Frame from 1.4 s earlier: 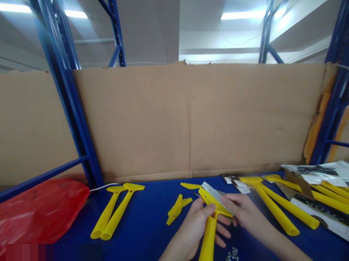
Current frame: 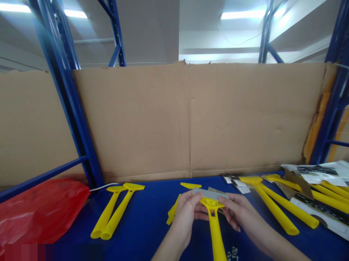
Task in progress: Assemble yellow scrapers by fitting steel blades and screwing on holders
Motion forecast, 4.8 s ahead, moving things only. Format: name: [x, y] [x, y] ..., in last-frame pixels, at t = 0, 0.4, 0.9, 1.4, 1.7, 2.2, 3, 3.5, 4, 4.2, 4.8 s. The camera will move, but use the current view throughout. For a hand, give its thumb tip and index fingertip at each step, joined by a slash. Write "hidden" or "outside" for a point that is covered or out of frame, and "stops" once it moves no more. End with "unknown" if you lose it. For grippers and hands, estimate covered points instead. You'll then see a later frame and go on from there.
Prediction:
yellow scraper handle: [215, 229] [217, 226] [221, 225] [221, 225] [216, 222] [220, 222] [228, 217] [224, 217] [222, 219] [221, 219] [218, 219]
steel blade: [210, 194] [208, 191] [207, 189] [208, 189] [202, 186] [206, 185] [216, 181] [213, 183] [209, 186] [209, 188] [207, 191]
yellow blade holder plate: [173, 210] [173, 210] [173, 210] [173, 210] [173, 210] [173, 210] [180, 201] [178, 196] [166, 201] [165, 201] [170, 191]
left hand: [205, 189]/[208, 193] [203, 189]/[205, 191] [203, 187]/[203, 190] [202, 186]/[201, 193] [196, 183]/[195, 191] [193, 181]/[196, 191] [185, 201]/[182, 198] [185, 199]/[181, 195] [169, 177]/[169, 185] [165, 183]/[168, 184] [174, 179]/[172, 184]
right hand: [215, 194]/[220, 207] [212, 189]/[216, 203] [206, 190]/[204, 205] [205, 189]/[206, 208] [200, 186]/[200, 204] [206, 187]/[204, 202] [213, 182]/[215, 197] [210, 183]/[211, 200] [208, 188]/[208, 205] [208, 189]/[208, 207] [207, 190]/[207, 211]

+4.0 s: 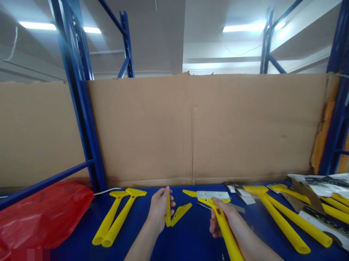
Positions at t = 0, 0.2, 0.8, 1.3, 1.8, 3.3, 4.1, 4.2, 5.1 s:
yellow scraper handle: [226, 231] [225, 231] [222, 230] [221, 231] [218, 234] stops
steel blade: [213, 195] [212, 197] [210, 199] [209, 201] [206, 202] [205, 200] stops
yellow blade holder plate: [168, 209] [168, 208] [174, 198] [181, 191] [193, 189] [209, 205] stops
left hand: [171, 184]/[172, 192] [167, 190]/[171, 191] [177, 186]/[175, 191] [179, 183]/[176, 185] [186, 182]/[183, 185] [203, 203]/[197, 199] [205, 201]/[202, 198] stops
right hand: [211, 197]/[212, 215] [211, 198]/[211, 217] [210, 199]/[210, 221] [208, 199]/[209, 222] [206, 215]/[207, 222] [207, 203]/[204, 223] [205, 208]/[205, 223] stops

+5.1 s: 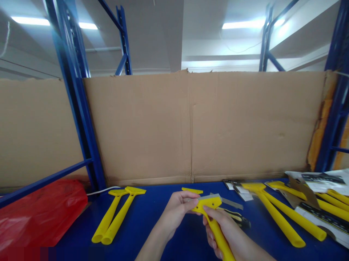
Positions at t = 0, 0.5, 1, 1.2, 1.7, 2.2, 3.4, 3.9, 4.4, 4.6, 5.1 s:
yellow scraper handle: [217, 232] [218, 232] [219, 232] [219, 232] [218, 231] [218, 232] [217, 233] [217, 233] [230, 223] stops
steel blade: [206, 197] [207, 196] [207, 195] [206, 195] [207, 195] [206, 196] [204, 199] [205, 198] [221, 184] stops
yellow blade holder plate: [208, 204] [208, 202] [208, 202] [207, 202] [207, 201] [207, 202] [205, 204] [206, 204] [221, 189] stops
left hand: [203, 199]/[200, 197] [199, 196]/[200, 195] [200, 196]/[200, 194] [194, 189]/[198, 191] [197, 193]/[196, 197] [197, 195]/[194, 199] [208, 208]/[206, 198] [204, 197]/[202, 190] [211, 216]/[210, 217] [219, 249]/[224, 246] outside
right hand: [204, 203]/[204, 220] [204, 201]/[204, 217] [205, 202]/[205, 216] [205, 201]/[205, 215] [204, 201]/[205, 216] [204, 202]/[205, 217] [203, 205]/[204, 220] [203, 202]/[205, 219] [217, 190]/[217, 201] stops

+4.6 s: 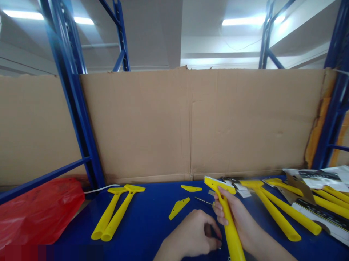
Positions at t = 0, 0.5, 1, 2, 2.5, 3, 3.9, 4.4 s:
yellow scraper handle: [228, 220] [227, 220] [226, 220] [224, 221] [220, 224] [220, 226] [231, 225] [199, 168]
steel blade: [220, 181] [218, 183] [218, 183] [213, 184] [211, 188] [207, 190] [211, 190] hidden
yellow blade holder plate: [219, 186] [218, 188] [217, 188] [214, 190] [211, 193] [208, 195] [211, 195] [196, 187]
left hand: [218, 244]/[222, 242] outside/[227, 256] outside/[231, 250] [200, 192]/[198, 193] [204, 193]/[200, 191] [202, 197]/[196, 186] [199, 201]/[206, 196] [188, 191]/[192, 191]
right hand: [216, 187]/[216, 197] [215, 190]/[215, 199] [214, 189]/[214, 200] [211, 192]/[211, 202] [207, 195]/[207, 208] [206, 197]/[206, 210] [210, 193]/[210, 209] [219, 182]/[215, 192]

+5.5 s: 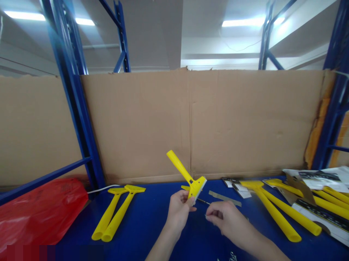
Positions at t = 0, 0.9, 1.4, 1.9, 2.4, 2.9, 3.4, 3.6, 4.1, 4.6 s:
yellow scraper handle: [184, 173] [204, 176] [198, 174] [182, 173] [174, 172] [176, 172] [181, 173] [183, 173] [178, 171] [176, 171]
steel blade: [200, 192] hidden hidden [195, 192] [189, 188] [190, 188] hidden hidden hidden hidden
yellow blade holder plate: [196, 190] [211, 197] [210, 195] [192, 190] [186, 187] [187, 187] [188, 190] [190, 190] [187, 187] [185, 186]
small metal screw: [206, 215] [206, 206] [205, 204] [197, 200] [190, 196] [184, 193] hidden hidden hidden hidden
yellow and black screwdriver: [206, 202] hidden hidden [220, 208] [214, 194] [211, 202] [211, 199] [213, 197] [211, 196] [209, 195]
left hand: [199, 196]/[195, 194] [210, 207]/[209, 208] [213, 204]/[209, 204] [192, 197]/[192, 194] [185, 194]/[186, 192] [185, 195]/[186, 193] [189, 196]/[188, 195] [190, 197]/[189, 196] [188, 194]/[185, 194] [187, 193]/[184, 194]
right hand: [207, 217]/[208, 224] [204, 204]/[206, 210] [206, 202]/[217, 211] [222, 207]/[219, 203] [215, 196]/[211, 193] [212, 202]/[207, 204] [211, 198]/[211, 195] [219, 195]/[219, 186] [219, 193]/[217, 184] [218, 195]/[215, 185]

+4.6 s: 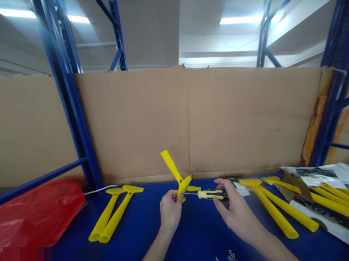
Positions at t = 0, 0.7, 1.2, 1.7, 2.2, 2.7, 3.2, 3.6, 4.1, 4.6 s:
yellow and black screwdriver: [208, 194] [205, 201] [205, 200] [204, 198] [205, 197] [205, 200] [206, 198] stops
right hand: [216, 194]/[213, 184] [212, 196]/[210, 195] [214, 194]/[211, 190] [213, 194]/[211, 191] [213, 194]/[212, 189] [213, 192]/[212, 198] [213, 192]/[212, 187] [214, 191]/[212, 190] [213, 195]/[212, 185] [214, 194]/[214, 181]

